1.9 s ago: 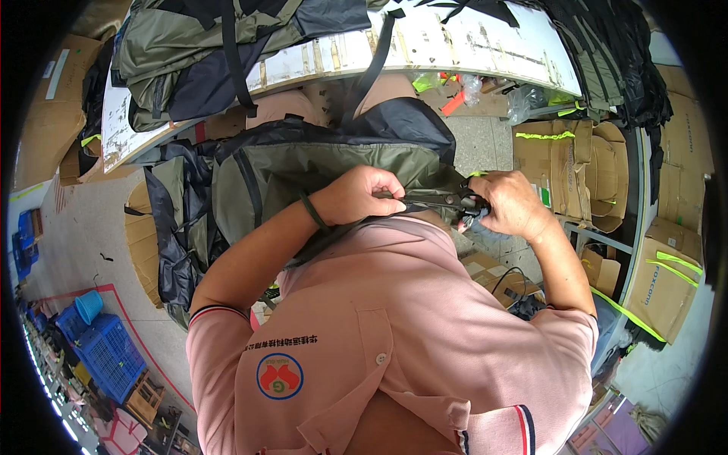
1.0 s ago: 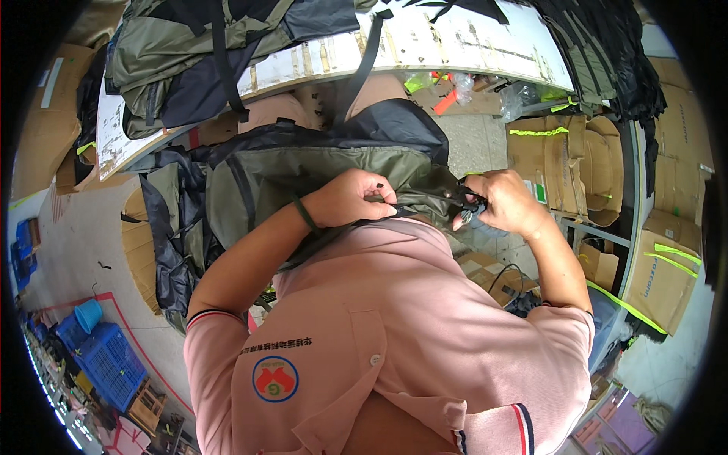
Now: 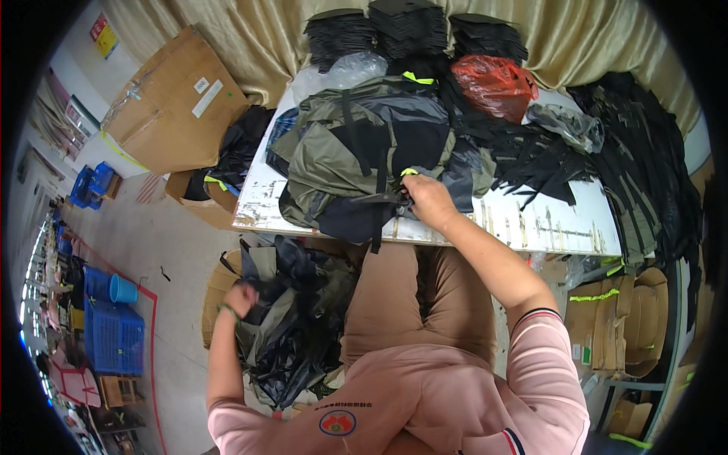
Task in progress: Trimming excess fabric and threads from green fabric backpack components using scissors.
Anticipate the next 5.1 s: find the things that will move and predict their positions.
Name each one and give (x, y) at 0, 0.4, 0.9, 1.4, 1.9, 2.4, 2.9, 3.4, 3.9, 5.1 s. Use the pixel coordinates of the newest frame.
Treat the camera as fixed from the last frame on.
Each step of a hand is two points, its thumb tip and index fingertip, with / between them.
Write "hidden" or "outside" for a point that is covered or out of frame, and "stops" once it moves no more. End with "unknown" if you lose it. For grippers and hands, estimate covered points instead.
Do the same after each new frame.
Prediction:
large black scissors: (405, 193) (516, 117) (585, 145) (649, 185) (695, 230) (557, 171) (499, 296) (491, 294) (494, 282) (418, 294)
green and black backpack shell: (358, 159) (364, 148) (488, 212) (643, 335) (610, 314) (522, 301) (412, 304) (422, 304) (412, 313) (406, 323)
green and black backpack shell: hidden hidden (347, 241) (350, 191) (362, 149) stops
left hand: (253, 303)/(249, 302) (315, 159)/(300, 146) (364, 243)/(363, 188) (316, 152)/(330, 138) (462, 286)/(477, 230) (485, 285)/(493, 222) (311, 289)/(297, 266) (350, 305)/(350, 290) (364, 310)/(364, 295) (375, 316)/(374, 305)
right hand: (412, 198)/(406, 189) (479, 139)/(487, 121) unknown

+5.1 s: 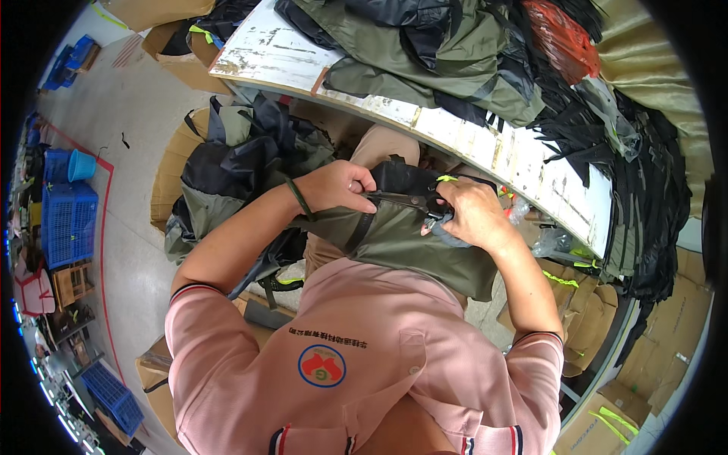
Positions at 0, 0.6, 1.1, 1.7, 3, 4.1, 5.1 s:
large black scissors: (425, 205) (506, 260) (502, 266) (516, 252) (494, 280) (513, 254) (453, 87)
green and black backpack shell: (404, 233) (410, 190) (434, 195) (405, 185) hidden (426, 217) (255, 172)
left hand: (367, 214)/(370, 200) (363, 119)/(360, 114) (369, 105)/(365, 99) (461, 269)/(477, 264) unknown
right hand: (430, 230)/(451, 202) (486, 272)/(502, 259) (490, 267)/(499, 262) (495, 260)/(503, 258) (504, 297)/(513, 286) (497, 263)/(511, 264) (453, 93)/(465, 77)

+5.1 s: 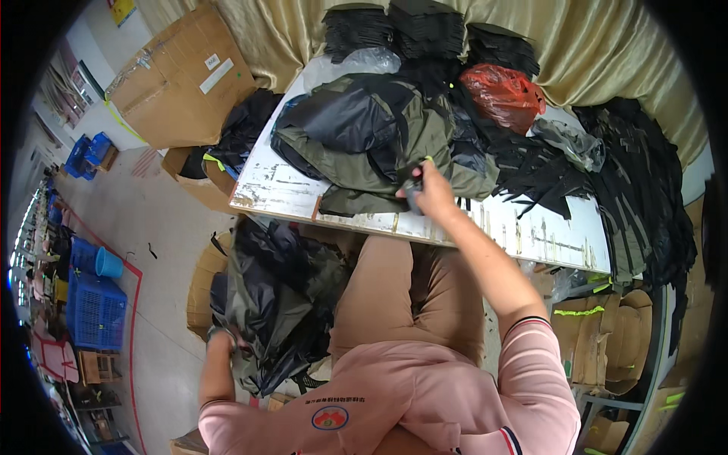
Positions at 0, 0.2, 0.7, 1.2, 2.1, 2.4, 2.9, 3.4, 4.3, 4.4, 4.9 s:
large black scissors: (413, 185) (409, 176) (695, 253) (692, 257) (508, 285) (476, 272) (500, 284) (496, 290) (497, 273) (515, 258) (533, 252)
green and black backpack shell: (364, 131) (357, 127) (508, 253) (530, 351) (430, 300) (441, 312) (429, 310) (424, 313) (428, 311) (425, 304) (422, 304)
left hand: (241, 340)/(235, 334) (251, 226)/(244, 207) (381, 223)/(389, 187) (370, 349)/(380, 344) (421, 273)/(417, 257) (442, 308)/(445, 297) (456, 309)/(461, 302) (458, 314)/(462, 307) (419, 314)/(420, 295) (382, 309)/(382, 291) (368, 298)/(370, 289)
right hand: (415, 191)/(420, 174) (417, 184)/(416, 171) (663, 245)/(681, 236) (691, 246)/(686, 231) (496, 299)/(504, 287) (469, 295)/(469, 274) (519, 298)/(526, 271) (524, 296)/(521, 277) (505, 283)/(490, 271) (508, 267)/(508, 257) (523, 261)/(528, 255)

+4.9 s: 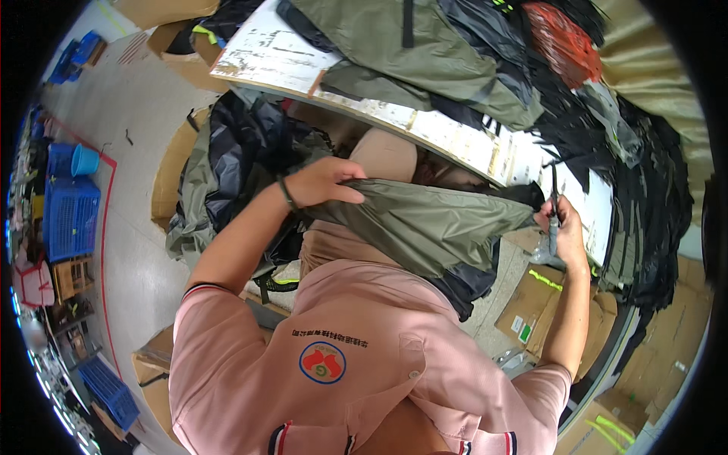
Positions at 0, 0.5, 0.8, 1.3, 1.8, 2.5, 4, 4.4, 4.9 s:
large black scissors: (554, 213) (485, 225) (469, 220) (515, 227) (507, 254) (499, 256) (521, 227) (532, 219) (537, 218)
green and black backpack shell: (427, 227) (402, 189) (390, 187) (397, 181) (402, 196) (397, 199) (400, 207) (403, 204) (399, 194)
left hand: (361, 202)/(365, 192) (341, 147)/(342, 137) (430, 227)/(432, 213) (445, 243)/(452, 227) (448, 250)/(452, 239) (449, 251)/(454, 242) (330, 208)/(311, 219) (342, 190)/(346, 187) (345, 168)/(343, 159)
right hand: (540, 218)/(548, 214) (483, 236)/(479, 219) (469, 229)/(465, 211) (484, 241)/(495, 232) (506, 274)/(527, 250) (499, 276)/(519, 257) (499, 236)/(511, 229) (509, 226)/(520, 221) (517, 223)/(525, 221)

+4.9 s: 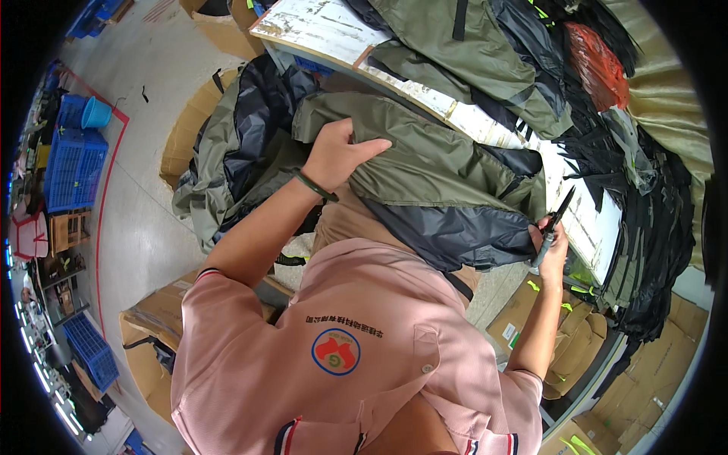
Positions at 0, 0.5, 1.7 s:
large black scissors: (553, 227) (532, 153) (527, 105)
green and black backpack shell: (427, 182) (241, 145) (302, 142)
green and black backpack shell: (478, 51) (478, 51) (490, 24)
left hand: (384, 145)/(382, 136) (206, 216)/(198, 213) outside
right hand: (532, 229)/(541, 228) (525, 161)/(533, 150) (507, 99)/(514, 105)

